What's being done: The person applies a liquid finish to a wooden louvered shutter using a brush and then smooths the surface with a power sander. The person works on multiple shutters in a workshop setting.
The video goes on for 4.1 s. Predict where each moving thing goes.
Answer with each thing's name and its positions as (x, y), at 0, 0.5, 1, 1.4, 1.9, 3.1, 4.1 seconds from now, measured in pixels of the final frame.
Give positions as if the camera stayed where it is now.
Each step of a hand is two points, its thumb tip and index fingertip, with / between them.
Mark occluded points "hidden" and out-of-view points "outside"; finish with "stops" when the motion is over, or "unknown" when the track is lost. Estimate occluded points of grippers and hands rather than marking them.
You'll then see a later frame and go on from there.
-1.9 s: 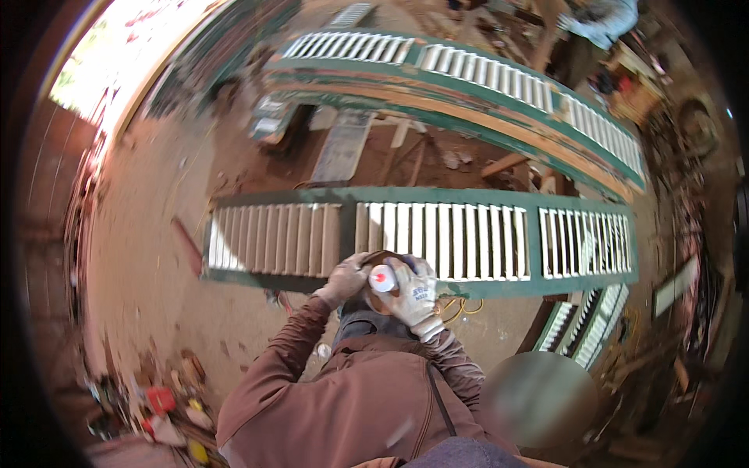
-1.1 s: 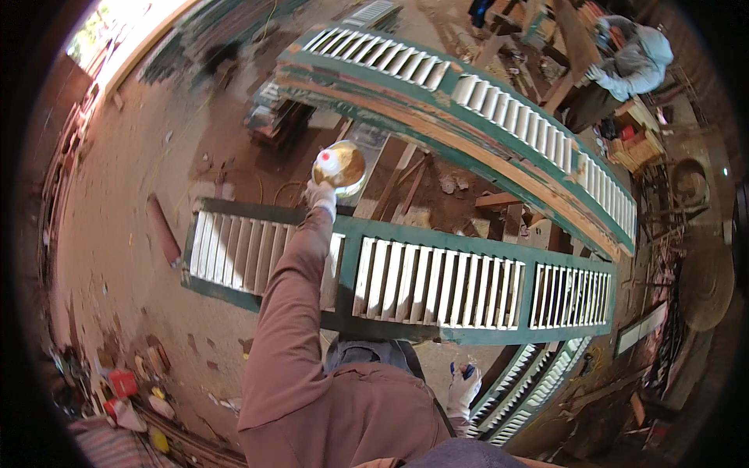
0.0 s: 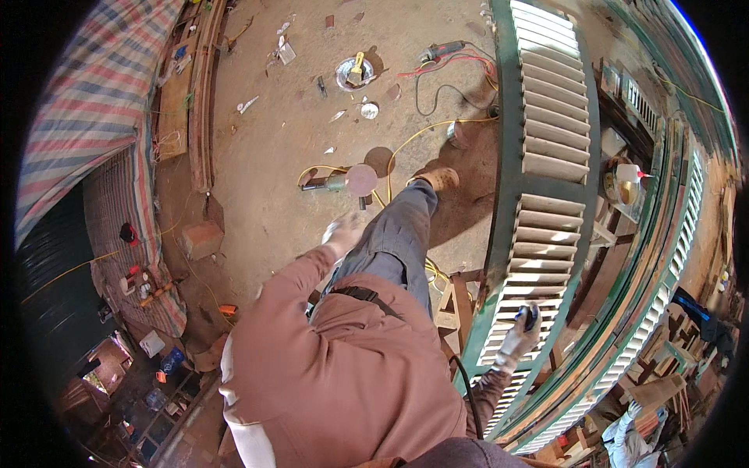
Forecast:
corded angle grinder with black and yellow sanding pad: (442, 50) (442, 50) (442, 50) (438, 57) (440, 48) (493, 47) (404, 253)
left hand: (362, 224)/(356, 215) (321, 207)/(315, 209) (415, 90)/(411, 79) (424, 79)/(427, 79) (424, 70)/(423, 76) outside/(506, 16) (370, 184)/(402, 195)
right hand: (525, 312)/(529, 307) (512, 157)/(523, 154) (515, 50)/(545, 48) (515, 52)/(549, 54) (508, 64)/(539, 60) (516, 60)/(503, 38) (413, 243)/(389, 275)

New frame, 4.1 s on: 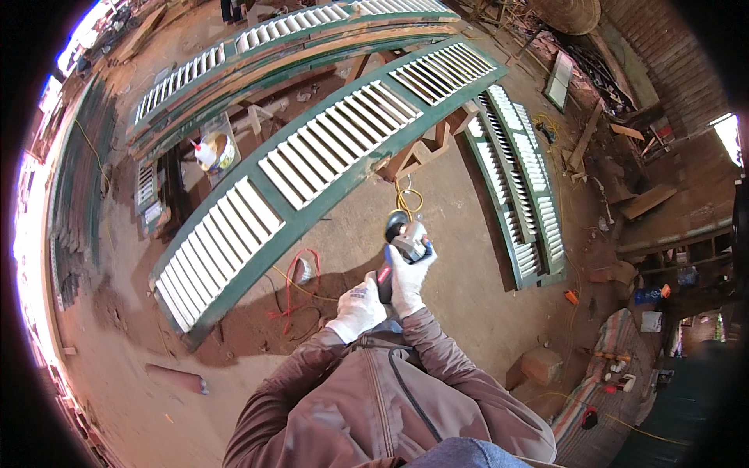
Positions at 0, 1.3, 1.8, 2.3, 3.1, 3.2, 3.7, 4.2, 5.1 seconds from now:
corded angle grinder with black and yellow sanding pad: (400, 252) (538, 123) (534, 74) (531, 52) (518, 58) (516, 59) (517, 57) (508, 70) (456, 101)
left hand: (385, 304)/(372, 280) (513, 160)/(508, 149) (524, 112)/(517, 106) (542, 95)/(525, 87) (521, 123)/(514, 130) (520, 123)/(513, 130) (521, 126)/(514, 131) (521, 134)/(514, 139) (489, 148)/(484, 159)
right hand: (391, 247)/(424, 239) (536, 134)/(541, 149) (529, 86)/(541, 94) (527, 60)/(527, 61) (510, 76)/(513, 72) (508, 77)/(511, 72) (509, 76)/(513, 70) (504, 94)/(501, 82) (458, 125)/(439, 105)

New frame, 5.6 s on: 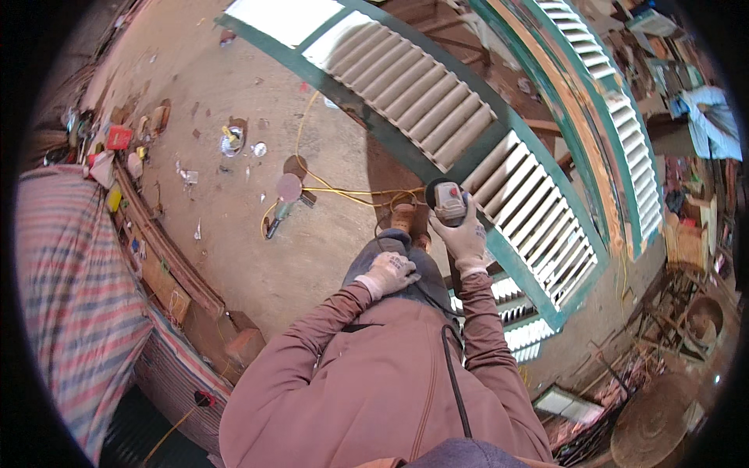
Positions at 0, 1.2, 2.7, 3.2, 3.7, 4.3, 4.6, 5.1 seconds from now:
corded angle grinder with black and yellow sanding pad: (449, 207) (239, 57) (223, 6) outside outside outside stops
left hand: (419, 277)/(410, 272) (237, 133)/(235, 130) (204, 19)/(211, 23) outside/(226, 7) outside outside/(252, 1) (242, 0)/(245, 5) outside
right hand: (432, 217)/(467, 193) (227, 71)/(250, 40) (211, 5)/(230, 1) outside outside outside outside outside

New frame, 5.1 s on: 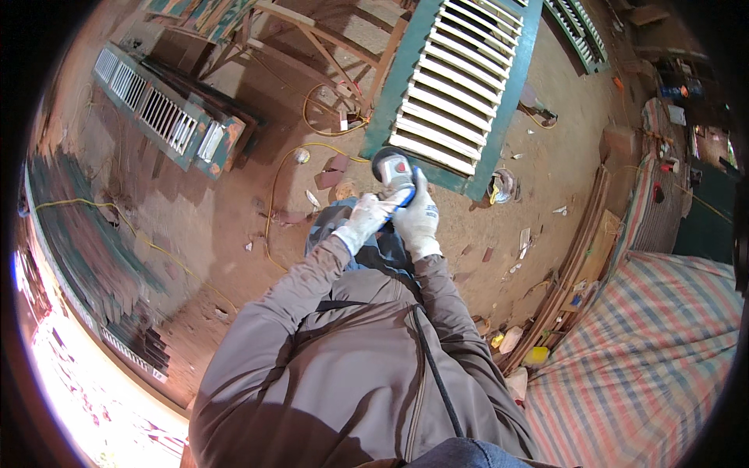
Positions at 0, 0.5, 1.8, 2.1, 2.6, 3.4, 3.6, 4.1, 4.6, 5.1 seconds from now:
corded angle grinder with black and yellow sanding pad: (394, 179) (469, 211) (476, 214) (432, 206) (446, 206) (414, 196) (385, 179) (409, 185) (424, 192) (390, 178)
left hand: (394, 207)/(402, 192) (463, 230)/(468, 226) (472, 235)/(464, 226) (437, 233)/(430, 229) (460, 224)/(441, 223) (425, 219)/(414, 213) (385, 216)/(400, 196) (401, 217)/(418, 206) (418, 213)/(429, 207) (393, 202)/(401, 196)
right hand: (391, 194)/(418, 169) (461, 219)/(490, 207) (466, 222)/(495, 211) (428, 218)/(457, 199) (437, 216)/(467, 198) (406, 207)/(435, 185) (381, 197)/(406, 167) (403, 201)/(430, 175) (411, 203)/(445, 184) (387, 194)/(412, 165)

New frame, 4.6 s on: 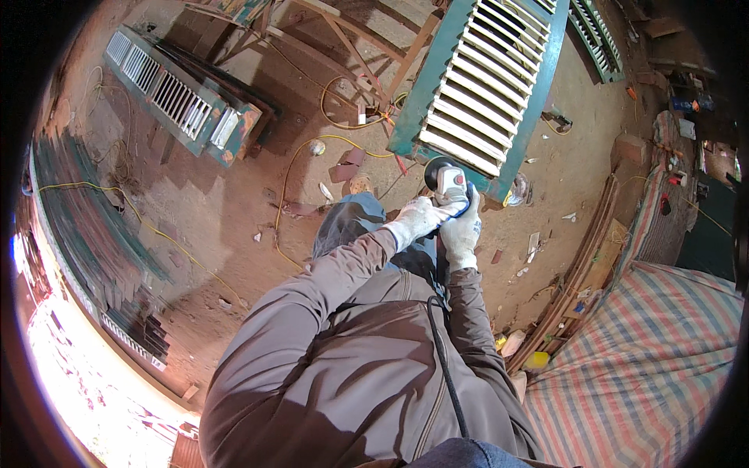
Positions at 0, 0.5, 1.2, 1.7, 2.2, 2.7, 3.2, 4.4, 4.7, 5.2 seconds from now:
corded angle grinder with black and yellow sanding pad: (449, 191) (416, 174) (469, 215) (549, 287) (604, 237) (542, 175) (550, 136) (579, 48) (582, 29) (573, 38)
left hand: (441, 211)/(452, 207) (417, 199)/(424, 193) (470, 236)/(448, 238) (461, 185)/(444, 144) (510, 187)/(505, 154) (553, 195)/(549, 189) (565, 136)/(565, 138) (594, 48)/(591, 53) (593, 33)/(591, 39) (587, 38)/(590, 52)
right hand: (438, 201)/(471, 184) (414, 189)/(441, 162) (459, 221)/(491, 210) (548, 276)/(564, 289) (597, 233)/(617, 231) (547, 191)/(550, 154) (557, 149)/(554, 118) (584, 60)/(579, 36) (589, 40)/(582, 18) (579, 52)/(565, 23)

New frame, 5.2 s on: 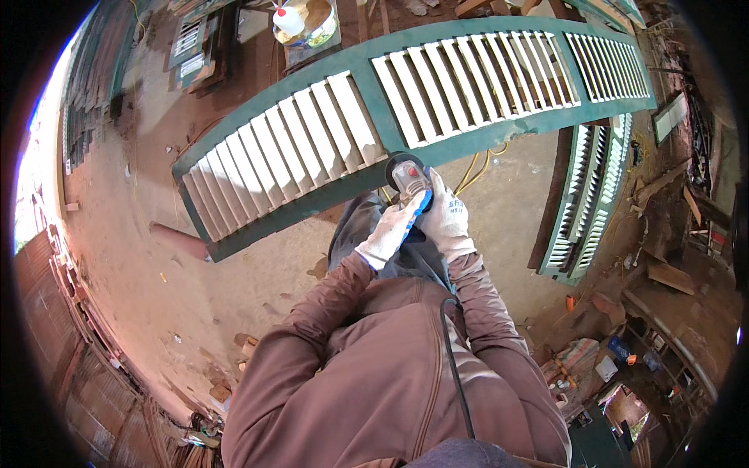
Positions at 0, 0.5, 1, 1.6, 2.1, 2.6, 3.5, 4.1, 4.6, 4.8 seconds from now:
corded angle grinder with black and yellow sanding pad: (411, 187) (419, 186) (407, 178) (427, 196) (370, 83) (334, 68) (341, 72) (364, 72) (418, 158) (463, 174)
left hand: (423, 198)/(417, 217) (433, 198)/(426, 217) (419, 192)/(420, 205) (437, 217)/(443, 216) (372, 94)/(379, 116) (327, 69)/(338, 79) (329, 75)/(337, 91) (370, 87)/(367, 95) (421, 176)/(433, 181) (475, 188)/(472, 207)
right hand: (410, 208)/(432, 166) (415, 205)/(441, 170) (404, 199)/(430, 166) (415, 210)/(447, 187) (361, 102)/(395, 69) (329, 76)/(362, 57) (338, 78)/(367, 63) (357, 79)/(384, 52) (412, 184)/(438, 141) (458, 204)/(486, 164)

